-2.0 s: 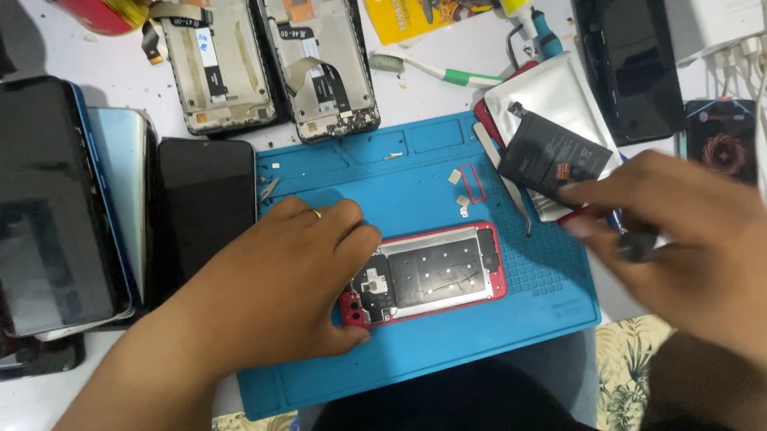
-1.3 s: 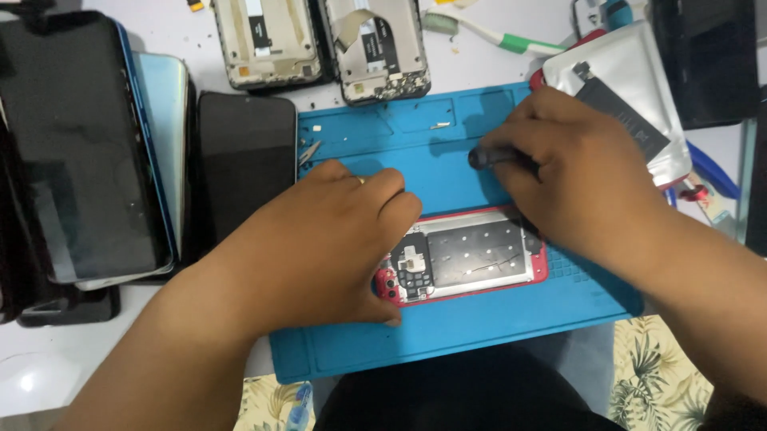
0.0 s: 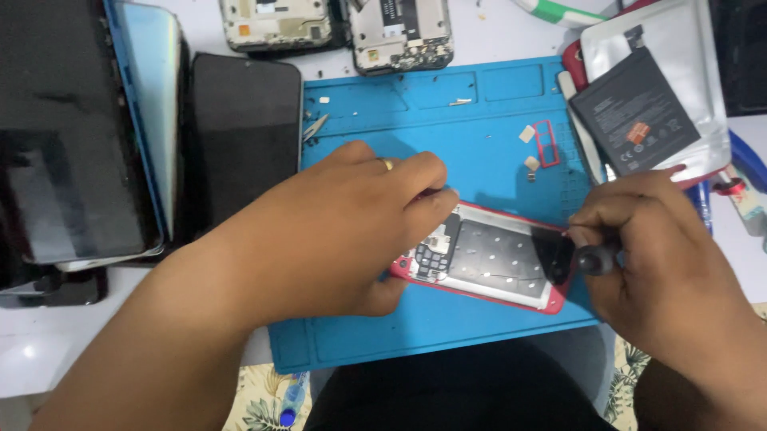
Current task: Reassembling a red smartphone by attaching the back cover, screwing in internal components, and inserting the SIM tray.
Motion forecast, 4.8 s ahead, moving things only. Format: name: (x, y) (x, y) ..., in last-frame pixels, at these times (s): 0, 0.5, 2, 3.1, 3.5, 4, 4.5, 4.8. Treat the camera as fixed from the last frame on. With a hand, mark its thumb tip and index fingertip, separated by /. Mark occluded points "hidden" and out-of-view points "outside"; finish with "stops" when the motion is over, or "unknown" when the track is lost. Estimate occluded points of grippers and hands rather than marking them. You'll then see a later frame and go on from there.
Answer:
red smartphone body: (482, 253) (492, 237) (503, 243) (506, 239) (500, 253) stops
red phone back cover: (575, 62) (575, 62) (575, 62) (663, 111) outside (604, 245) (560, 216) (537, 225)
black-handled screwdriver: (602, 257) (573, 239) hidden (747, 114) outside (687, 181) (722, 280) (640, 329)
black phone battery: (634, 114) (634, 114) outside outside stops
silver foil pouch: (662, 78) (662, 78) (635, 44) (553, 42) stops
left hand: (390, 280)/(422, 219) (407, 266)/(457, 184) (410, 253)/(470, 189) (417, 241)/(471, 187) (463, 231)/(503, 125) (491, 206)/(470, 170) (390, 144)/(439, 173) (466, 216)/(445, 180)
right hand: (602, 251)/(587, 219) (613, 223)/(578, 197) outside (691, 132)/(736, 85) outside/(710, 128) (611, 200)/(554, 184) (663, 388)/(634, 195) (593, 285)/(590, 247)

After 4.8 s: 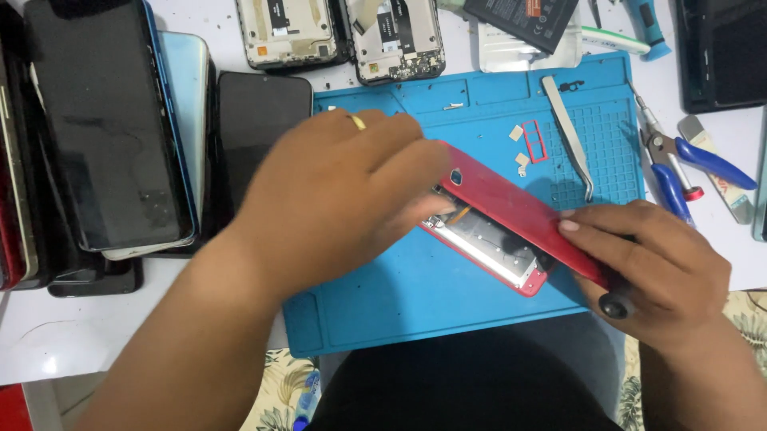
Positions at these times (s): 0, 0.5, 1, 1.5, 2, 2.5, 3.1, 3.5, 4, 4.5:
red phone back cover: (523, 213) (506, 214) stops
black-handled screwdriver: (616, 302) (595, 298) (590, 295) (586, 294) (583, 294) (581, 293) (585, 293) stops
left hand: (454, 204)/(433, 170) (417, 231)/(383, 227) (415, 230)/(385, 230) (416, 232)/(387, 227) (412, 242)/(394, 235) (414, 230)/(390, 233) (410, 227)/(397, 229) (416, 239)/(404, 229) (404, 221)/(389, 232) (384, 235)/(388, 243)
right hand: (574, 264)/(570, 231) (555, 290)/(552, 230) (543, 289)/(551, 231) (540, 286)/(551, 233) (540, 289)/(549, 232) (538, 284)/(548, 230) (542, 284)/(549, 229) (546, 282)/(549, 232) (557, 262)/(553, 225) (547, 275)/(554, 229)

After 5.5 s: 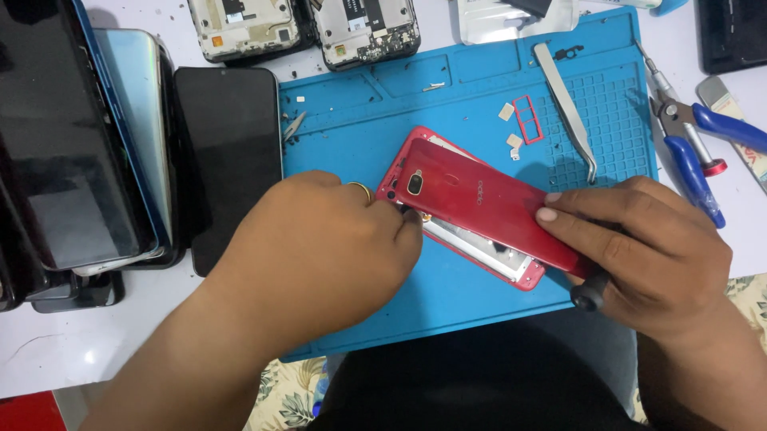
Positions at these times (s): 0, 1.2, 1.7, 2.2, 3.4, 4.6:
left hand: (388, 240)/(378, 243) (362, 262)/(411, 221) (351, 252)/(368, 240) (374, 270)/(397, 222) (384, 236)/(373, 253) (372, 234)/(381, 228)
right hand: (554, 274)/(547, 220) (554, 281)/(547, 220) (572, 268)/(545, 222) (547, 283)/(544, 224) (532, 301)/(544, 228) (539, 302)/(544, 225)

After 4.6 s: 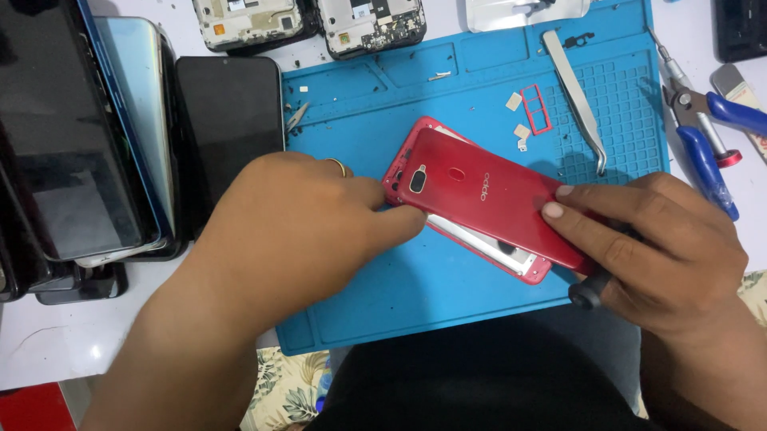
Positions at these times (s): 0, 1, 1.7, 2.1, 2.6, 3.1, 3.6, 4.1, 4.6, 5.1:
red phone back cover: (497, 196) (498, 201) (501, 196) (502, 197) (502, 200) (503, 195) (496, 196) (483, 201) (477, 198) (476, 196)
black-handled screwdriver: (591, 289) (595, 292) (599, 287) (601, 289) (603, 292) (602, 287) (593, 284) (449, 342) (441, 330) (437, 322)
left hand: (376, 228)/(385, 221) (358, 243)/(379, 238) (361, 223)/(386, 212) (391, 238)/(394, 218) (411, 239)/(391, 244) (375, 182)/(361, 211) (414, 188)/(419, 157) (419, 197)/(413, 162) (410, 191)/(411, 158) (403, 182)/(412, 154)
right hand: (546, 296)/(552, 217) (554, 273)/(556, 220) (553, 280)/(557, 219) (558, 284)/(559, 218) (551, 295)/(558, 220) (561, 277)/(559, 216) (550, 284)/(561, 213) (417, 297)/(440, 224) (416, 285)/(427, 216) (410, 282)/(429, 219)

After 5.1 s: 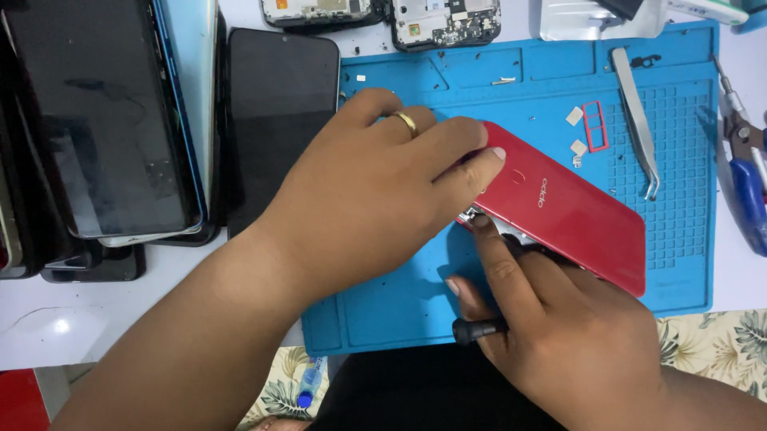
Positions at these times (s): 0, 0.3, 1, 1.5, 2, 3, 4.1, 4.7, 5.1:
red smartphone body: (518, 232) (518, 232) (518, 232) (518, 232) (518, 232) (517, 224) (484, 206) stops
red phone back cover: (551, 204) (551, 200) (542, 191) (542, 198) (550, 208) (593, 197) (507, 193) (500, 141) (506, 136)
black-handled screwdriver: (484, 329) (489, 330) (466, 320) (461, 323) (634, 259) (691, 230) (641, 195) (635, 163) (700, 228)
left hand: (468, 181)/(487, 153) (474, 194)/(487, 152) (455, 164)/(484, 150) (454, 166)/(481, 154) (474, 192)/(499, 149) (440, 233)/(505, 101) (403, 206)/(435, 194) (401, 188)/(447, 169) (402, 185)/(410, 197)
right hand: (455, 286)/(483, 222) (461, 286)/(490, 222) (436, 269)/(482, 225) (437, 278)/(477, 218) (597, 295)/(621, 184) (626, 220)/(621, 209) (573, 236)/(638, 163) (600, 168)/(614, 165) (613, 218)/(625, 220)

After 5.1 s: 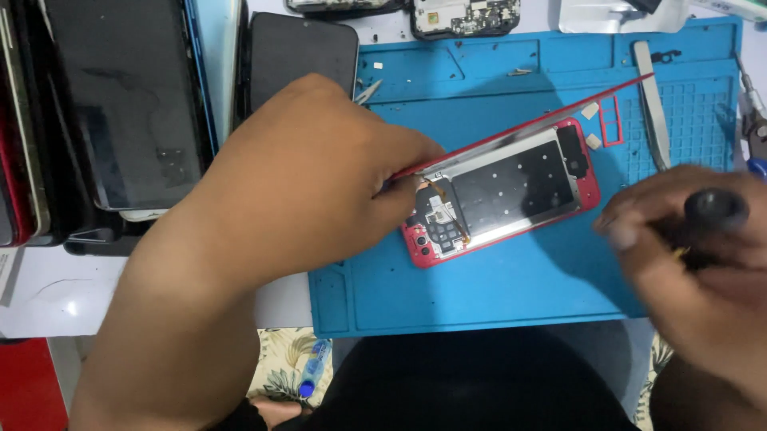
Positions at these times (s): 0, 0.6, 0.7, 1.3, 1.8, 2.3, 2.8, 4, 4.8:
red phone back cover: (518, 131) (520, 133) (520, 132) (521, 133) (521, 137) (521, 140) (521, 140) (520, 138) (508, 148)
black-handled screwdriver: (707, 227) (540, 269) (543, 269) (546, 281) (497, 291) (442, 279) (470, 270) (471, 307) outside
left hand: (413, 175)/(420, 188) (410, 177)/(402, 194) (410, 178)/(409, 189) (411, 178)/(405, 195) (406, 180)/(395, 201) (407, 178)/(388, 200) (409, 178)/(395, 200) (416, 182)/(413, 185) (409, 190)/(439, 186)
right hand: (620, 216)/(633, 218) (502, 266)/(491, 248) (501, 266)/(492, 249) (512, 270)/(497, 257) (504, 282)/(483, 262) (471, 268)/(452, 244) (468, 256)/(454, 244) (476, 276)/(453, 244) outside

